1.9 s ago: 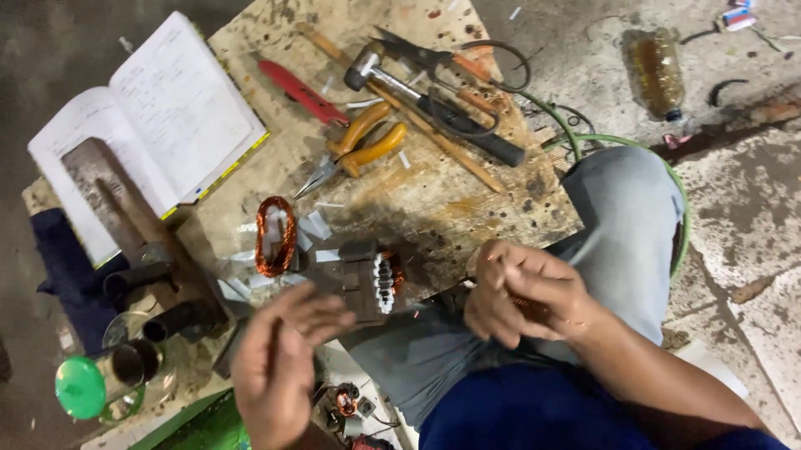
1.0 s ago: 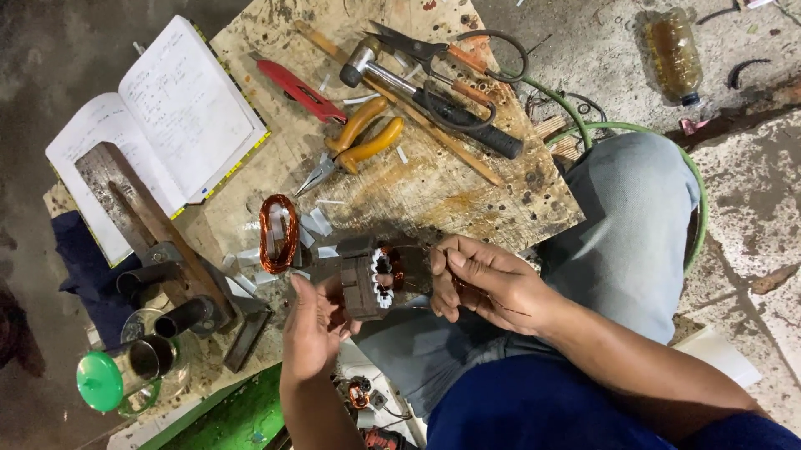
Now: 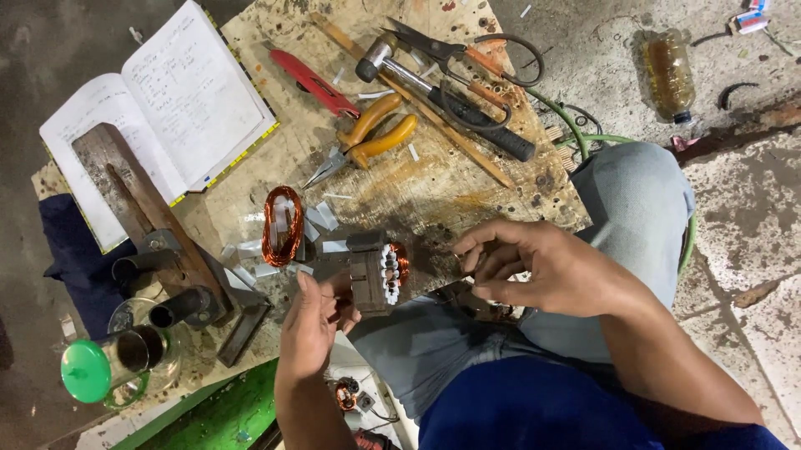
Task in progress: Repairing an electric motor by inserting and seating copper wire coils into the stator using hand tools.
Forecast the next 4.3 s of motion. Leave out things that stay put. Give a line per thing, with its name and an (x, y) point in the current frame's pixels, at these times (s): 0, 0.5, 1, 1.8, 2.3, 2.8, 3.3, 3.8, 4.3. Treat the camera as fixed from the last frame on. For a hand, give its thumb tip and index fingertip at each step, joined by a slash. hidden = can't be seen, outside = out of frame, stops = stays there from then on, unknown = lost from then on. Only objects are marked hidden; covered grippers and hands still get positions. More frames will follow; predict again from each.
motor stator with copper winding: (377, 275) (376, 273) (383, 271) (426, 253) (417, 257) (417, 255) (433, 250) (436, 254) (436, 257)
left hand: (303, 281)/(364, 292) (307, 284)/(368, 294) (322, 278)/(320, 262) (331, 286)/(333, 259) (296, 270)/(287, 310) (306, 266)/(301, 310) (324, 272)/(331, 257) (332, 268)/(339, 271) (367, 264)/(354, 241)
right hand: (479, 298)/(453, 253) (469, 275)/(452, 242) (423, 272)/(416, 239) (449, 267)/(437, 233) (460, 275)/(437, 224) (438, 271)/(427, 223) (441, 268)/(432, 222) (436, 274)/(441, 221) (404, 310)/(438, 229)

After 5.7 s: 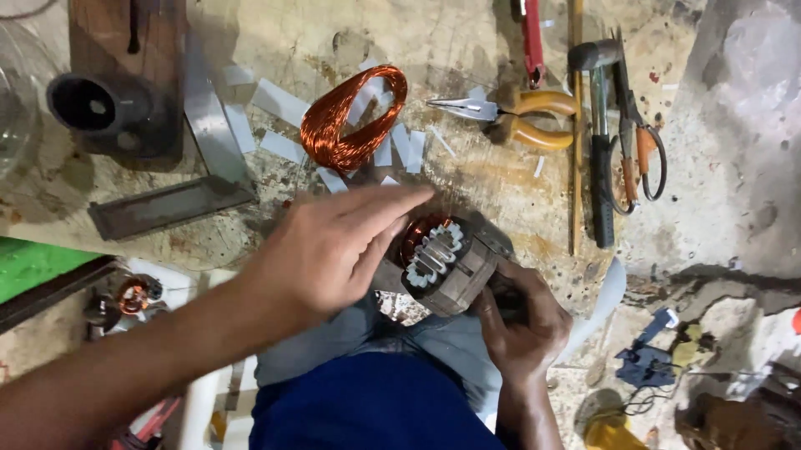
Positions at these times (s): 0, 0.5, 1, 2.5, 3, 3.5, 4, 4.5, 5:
motor stator with copper winding: (448, 264) (464, 265) (453, 265) (473, 253) (494, 257) (483, 270) (470, 272) (475, 271) (486, 248)
left hand: (393, 235)/(431, 202) (458, 295)/(466, 214) (459, 286)/(458, 224) (501, 298)/(443, 218) (504, 301)/(483, 222) (466, 298)/(472, 237) (452, 300)/(436, 252) (455, 306)/(441, 253) (502, 284)/(473, 243)
right hand: (482, 286)/(504, 265) (475, 277)/(499, 258) (485, 275)/(504, 259) (489, 298)/(512, 263) (527, 280)/(556, 193) (496, 288)/(502, 239) (494, 288)/(494, 236) (496, 288)/(494, 236) (508, 264)/(502, 186)

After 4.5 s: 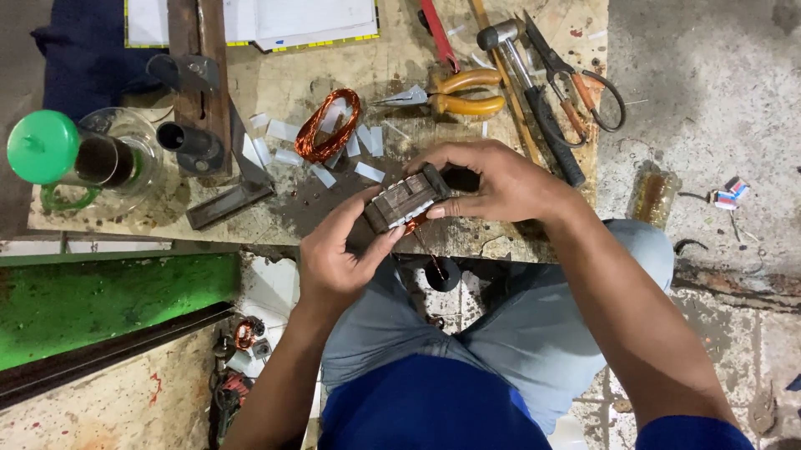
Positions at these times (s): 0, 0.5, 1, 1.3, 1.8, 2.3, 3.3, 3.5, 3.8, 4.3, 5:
motor stator with copper winding: (405, 200) (391, 170) (390, 166) (393, 165) (415, 204) (413, 210) (410, 210) (415, 222) (405, 211) (404, 211) (398, 202)
left hand: (398, 233)/(375, 189) (378, 174)/(372, 162) (362, 163)/(361, 155) (363, 163)/(366, 146) (394, 228)/(379, 186) (389, 228)/(380, 188) (379, 210)/(386, 195) (383, 222)/(385, 204) (366, 219)/(379, 205) (371, 220)/(383, 208) (357, 192)/(370, 180)
right hand: (432, 214)/(406, 166) (420, 184)/(415, 134) (417, 185)/(427, 119) (426, 182)/(429, 121) (437, 227)/(430, 172) (441, 236)/(433, 188) (446, 227)/(440, 207) (471, 221)/(464, 219) (442, 217)/(434, 211) (434, 208)/(432, 211) (436, 220)/(426, 193)

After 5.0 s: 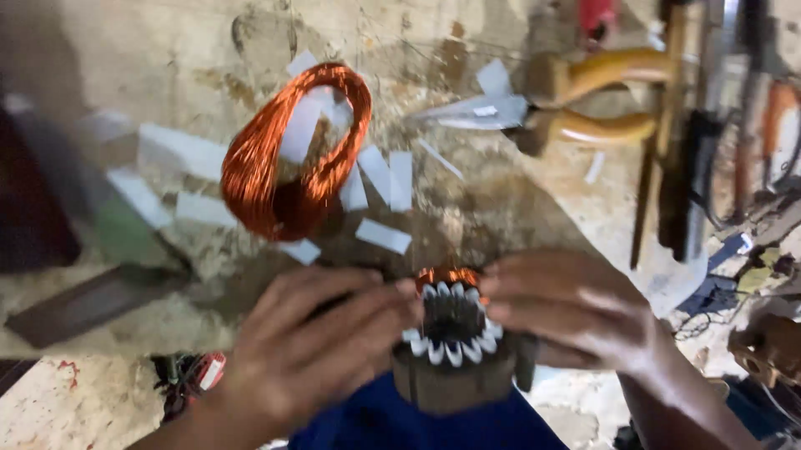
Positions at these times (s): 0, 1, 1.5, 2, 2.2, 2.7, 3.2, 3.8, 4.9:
motor stator with copper winding: (458, 340) (493, 370) (470, 381) (465, 378) (463, 373) (468, 391) (484, 388) (489, 390) (505, 396)
left hand: (395, 354)/(412, 310) (448, 413)/(367, 437) (421, 422)/(423, 365) (406, 387)/(409, 325) (406, 391)/(398, 315) (411, 414)/(410, 336) (438, 416)/(430, 340) (443, 419)/(442, 349) (470, 440)/(399, 423)
right hand: (499, 329)/(498, 305) (518, 366)/(544, 315) (493, 380)/(529, 364) (497, 403)/(536, 403) (492, 396)/(532, 390) (494, 420)/(531, 398) (515, 408)/(546, 374) (522, 401)/(558, 367) (521, 391)/(560, 356)

